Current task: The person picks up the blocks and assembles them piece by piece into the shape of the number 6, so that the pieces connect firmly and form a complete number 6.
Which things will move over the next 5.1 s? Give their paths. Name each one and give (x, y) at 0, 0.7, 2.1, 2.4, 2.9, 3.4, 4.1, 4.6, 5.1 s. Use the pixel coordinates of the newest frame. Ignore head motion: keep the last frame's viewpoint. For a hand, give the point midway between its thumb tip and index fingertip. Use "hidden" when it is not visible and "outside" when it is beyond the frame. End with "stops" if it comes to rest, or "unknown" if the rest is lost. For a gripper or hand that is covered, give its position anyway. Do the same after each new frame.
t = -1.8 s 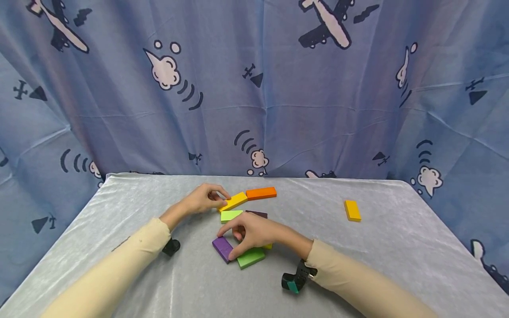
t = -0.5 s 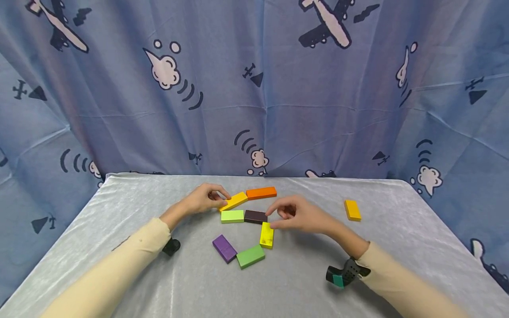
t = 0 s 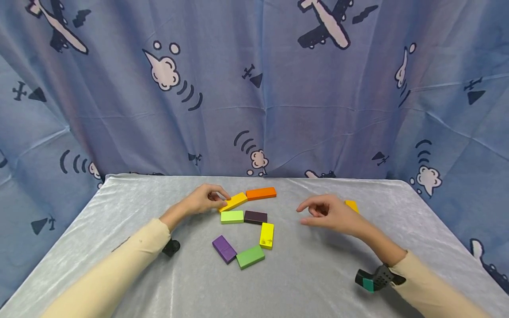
golden yellow block: (352, 207) hidden (351, 210) (351, 210) (351, 209) (341, 209) (316, 207) (299, 205) (285, 205)
right hand: (309, 217) (344, 211) (360, 209) (361, 209) (360, 208) (349, 208) (325, 207) (308, 205) (294, 204)

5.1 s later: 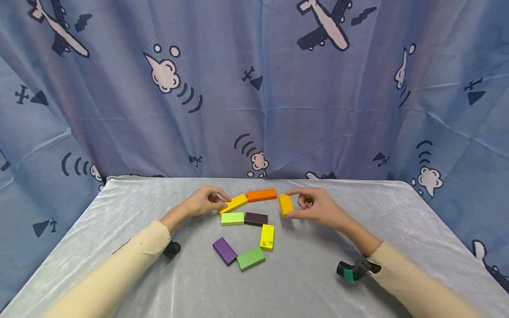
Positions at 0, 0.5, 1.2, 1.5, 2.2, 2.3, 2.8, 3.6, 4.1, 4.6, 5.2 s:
golden yellow block: (285, 206) (266, 208) (235, 220) (226, 223) (217, 228) stops
right hand: (294, 205) (275, 207) (243, 218) (234, 223) (224, 227) stops

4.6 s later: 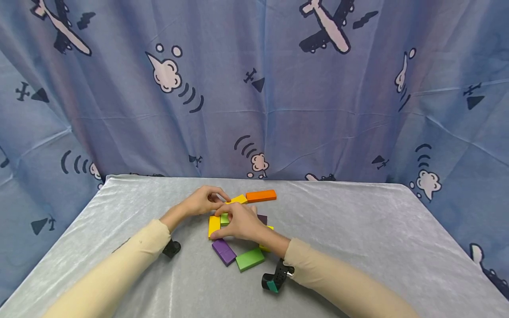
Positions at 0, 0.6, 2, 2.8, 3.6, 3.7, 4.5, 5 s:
right hand: (220, 226) (220, 226) (230, 249) (232, 251) (231, 251) (231, 251) (252, 249) (258, 258)

